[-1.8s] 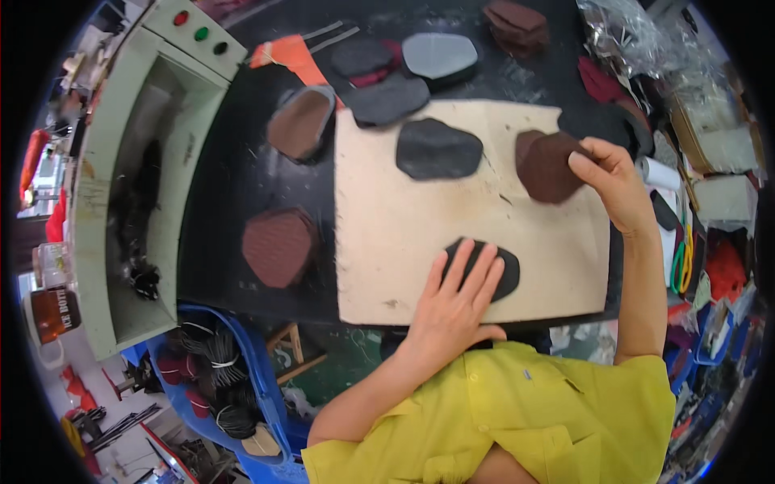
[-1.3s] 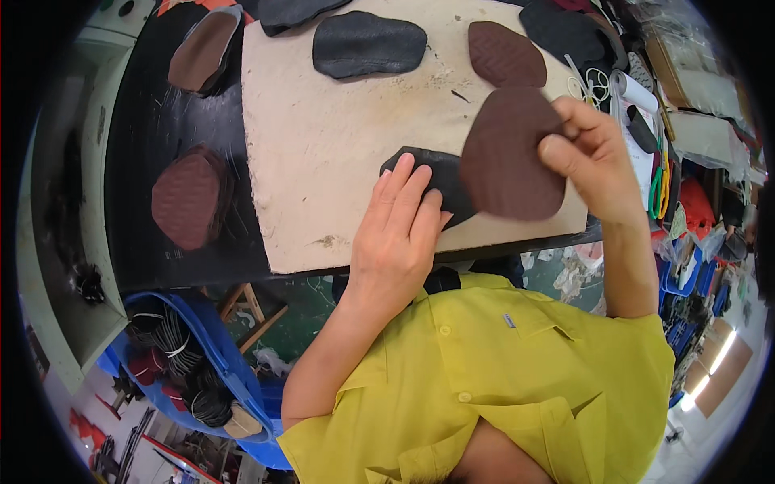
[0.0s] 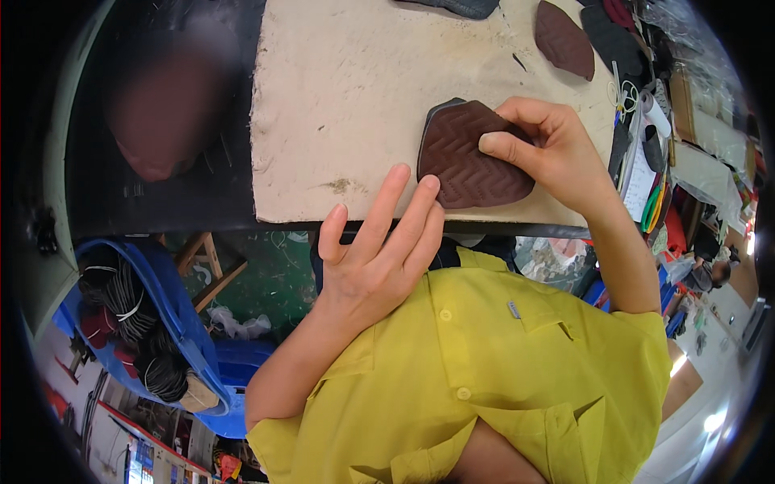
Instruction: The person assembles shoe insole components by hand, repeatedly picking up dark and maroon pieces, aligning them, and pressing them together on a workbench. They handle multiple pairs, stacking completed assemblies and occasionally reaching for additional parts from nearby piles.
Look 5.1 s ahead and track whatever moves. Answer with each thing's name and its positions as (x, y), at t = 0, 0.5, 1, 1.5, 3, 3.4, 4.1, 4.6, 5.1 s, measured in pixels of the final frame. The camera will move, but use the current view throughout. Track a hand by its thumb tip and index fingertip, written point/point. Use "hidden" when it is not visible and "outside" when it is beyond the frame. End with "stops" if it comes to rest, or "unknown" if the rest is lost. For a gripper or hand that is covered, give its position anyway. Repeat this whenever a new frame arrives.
brown quilted insole piece: (473, 155) (472, 152) (466, 158) (467, 159) (167, 116) stops
brown quilted insole piece: (564, 40) (564, 40) (564, 40) (564, 40) (577, 113) (465, 165) (460, 168) (454, 166) (455, 164)
black insole pad: (454, 6) (454, 6) (454, 6) (454, 6) (460, 161) (418, 122) (418, 122) hidden hidden
left hand: (419, 221)/(426, 213) (478, 224)/(459, 177) (488, 236)/(450, 144) (485, 235)/(491, 155) (448, 201)/(440, 163) (423, 227)/(408, 214) (401, 227)/(412, 215) (441, 245)/(422, 197) (479, 245)/(441, 148)
right hand: (483, 144)/(485, 141) (476, 143)/(482, 130) (505, 149)/(512, 146) (501, 158)/(518, 149) (603, 109)/(589, 84) (463, 149)/(467, 150) (460, 151)/(465, 146) (454, 152)/(466, 135) (495, 168)/(503, 163)

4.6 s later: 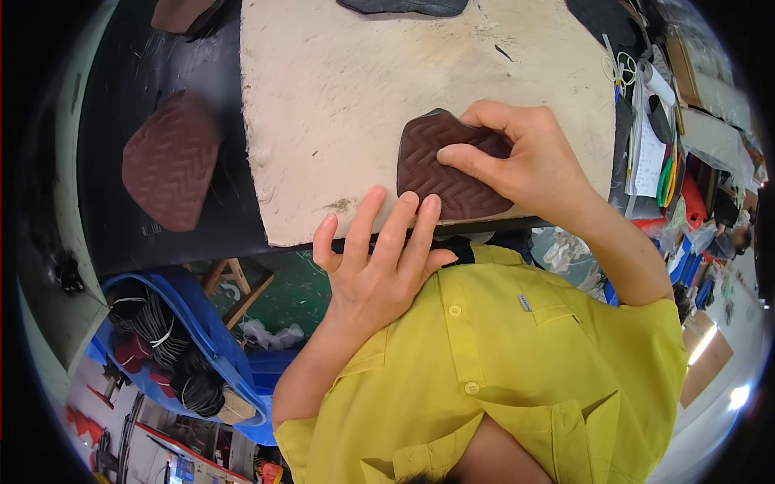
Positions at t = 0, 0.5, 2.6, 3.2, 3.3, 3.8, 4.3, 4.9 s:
stack of brown and black assembled insoles: (173, 160) (173, 160) (193, 185) (238, 197) (251, 182) (258, 188) (258, 186) (264, 191)
left hand: (449, 248)/(425, 203) (488, 243)/(437, 153) (254, 208)/(112, 212) (289, 220)/(158, 200) (303, 216)/(168, 192) (311, 218)/(161, 198) (304, 212)/(160, 199) (305, 223)/(170, 197)
right hand: (449, 156)/(460, 136) (493, 166)/(502, 159) (252, 194)/(146, 123) (325, 212)/(269, 177) (330, 214)/(284, 171) (364, 223)/(323, 203) (375, 231)/(337, 224) (349, 260)/(324, 226)

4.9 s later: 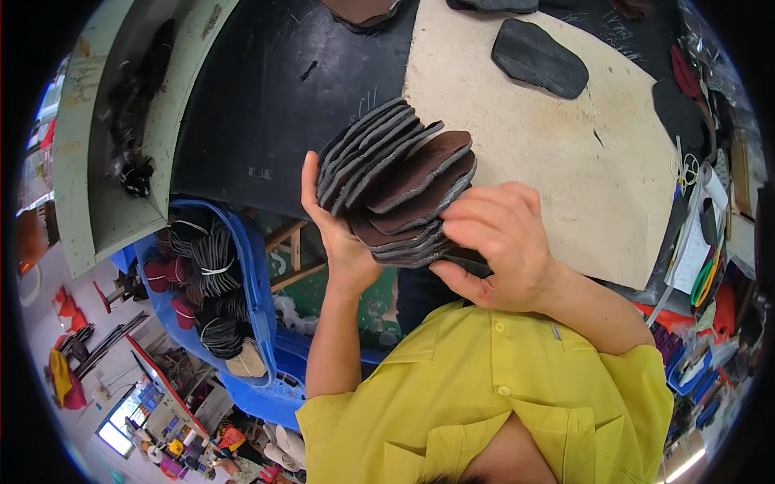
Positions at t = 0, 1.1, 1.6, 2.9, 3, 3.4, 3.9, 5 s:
stack of brown and black assembled insoles: (397, 183) (403, 190) (403, 193) (430, 174) (435, 170) (422, 174) (247, 92) (240, 79)
small bunch of black pads: (490, 5) (490, 5) (490, 5) (490, 5) (490, 5) (490, 5) outside (454, 77)
left hand: (420, 220)/(305, 153) (428, 227)/(321, 161) (429, 225)/(321, 161) (469, 253)/(360, 103) (477, 237)/(375, 103) (432, 180)/(371, 105) (222, 73)/(217, 85) (430, 70)/(422, 29)
right hand: (446, 261)/(448, 225) (448, 259)/(463, 222) (440, 264)/(403, 154) (458, 210)/(436, 99) (453, 212)/(438, 97) (463, 195)/(454, 97) outside (541, 64)/(557, 32)

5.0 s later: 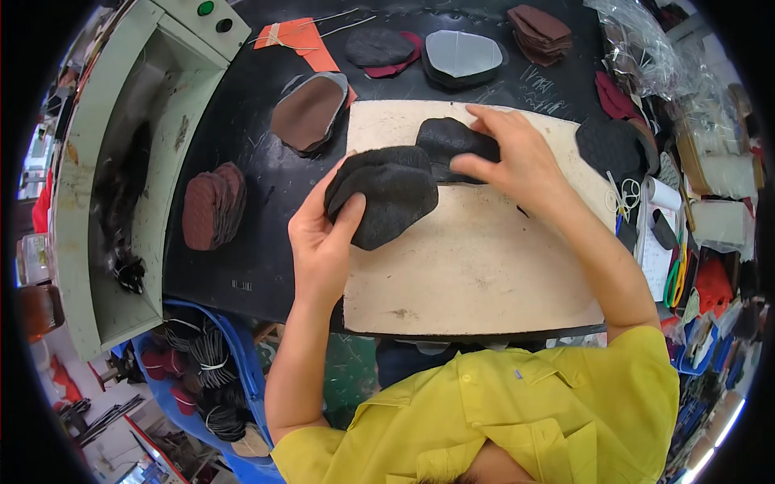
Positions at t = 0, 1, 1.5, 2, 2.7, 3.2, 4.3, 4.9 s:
small bunch of black pads: (381, 196) (436, 156) stops
maroon insole with black backing: (378, 47) (384, 46) (375, 98) (382, 151) (368, 200) (364, 236) (346, 262) (199, 267)
maroon fabric piece with gray backing: (402, 59) (402, 59) (402, 59) (402, 59) (402, 59) (385, 61) (329, 261) (186, 273)
left hand: (360, 198)/(349, 158) (398, 173)/(379, 136) (325, 119)/(330, 104) (331, 151)/(341, 131) (349, 186)/(342, 169) (347, 258)/(359, 244) (344, 252)/(325, 230) (186, 284)/(166, 269)
right hand: (459, 157)/(471, 118) (394, 43)/(390, 26) (403, 67)/(398, 90) (422, 119)/(408, 123) (401, 158)/(396, 162) (392, 50)/(392, 38) (423, 243)/(385, 235) (488, 251)/(476, 244)

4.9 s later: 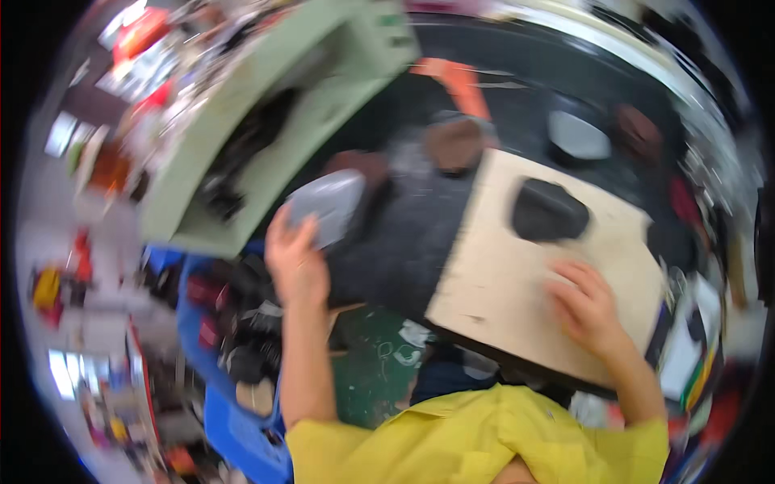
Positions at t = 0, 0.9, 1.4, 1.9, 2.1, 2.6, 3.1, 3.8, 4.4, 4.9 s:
maroon insole with black backing: (325, 213) (548, 318) (545, 319) (574, 266) (582, 235) (559, 296) (558, 319) (336, 383) hidden hidden
maroon fabric piece with gray backing: (325, 207) (585, 326) (574, 325) (606, 278) (613, 247) (582, 307) (592, 333) (325, 398) hidden hidden
white elastic band: hidden (673, 298) (675, 287) (634, 292) (609, 271) (561, 324) (605, 334) (332, 388) hidden hidden
left hand: (308, 219)/(290, 200) (544, 324)/(573, 280) (532, 322)/(544, 306) (582, 268)/(589, 247) (579, 254)/(580, 224) (541, 287)/(548, 269) (551, 333)/(554, 310) (306, 382)/(309, 365) (240, 259)/(216, 247) (528, 260)/(541, 223)
right hand: (561, 296)/(556, 284) (555, 332)/(560, 313) (659, 286)/(663, 287) (624, 290)/(616, 295) (618, 290)/(623, 289) (534, 388)/(539, 375) (607, 358)/(601, 313) (507, 362)/(502, 354) (519, 355)/(518, 349) (596, 253)/(596, 244)

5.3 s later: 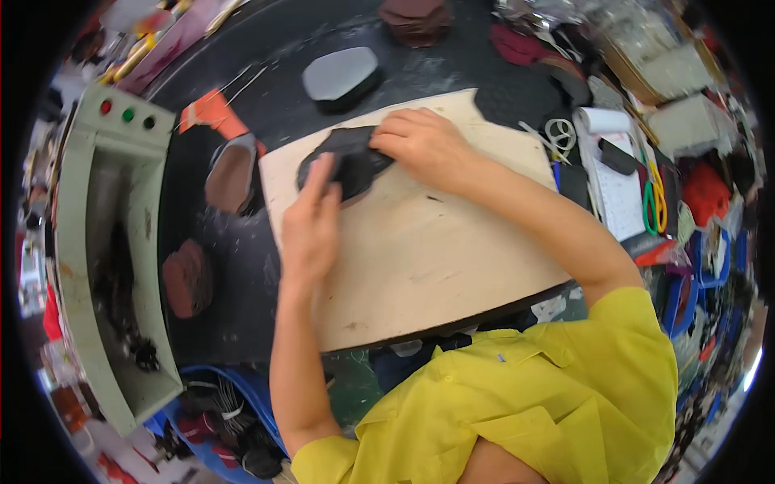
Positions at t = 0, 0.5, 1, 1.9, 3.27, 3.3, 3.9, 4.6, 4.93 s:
black insole pad: (355, 168) (378, 242) (382, 253) (390, 214) (405, 253) stops
stack of brown quilted pieces: (415, 19) (415, 19) (396, 37) (450, 90) hidden hidden hidden hidden hidden
brown quilted insole piece: hidden hidden (390, 38) (447, 86) (420, 278) (420, 279) (420, 281) (406, 283) (416, 282)
left hand: (329, 188)/(326, 166) (388, 274)/(385, 225) (430, 296)/(392, 242) (430, 248)/(391, 196) (425, 335)/(409, 322) (424, 335)/(409, 323) (415, 334)/(409, 320) (413, 309)/(403, 285) (452, 320)/(408, 276)
right hand: (391, 153)/(380, 147) (478, 47)/(481, 43) (394, 43)/(405, 29) (465, 79)/(463, 49) (417, 275)/(421, 268) (416, 274)/(421, 267) (420, 277)/(425, 263) (429, 281)/(426, 269) (438, 267)/(444, 261)

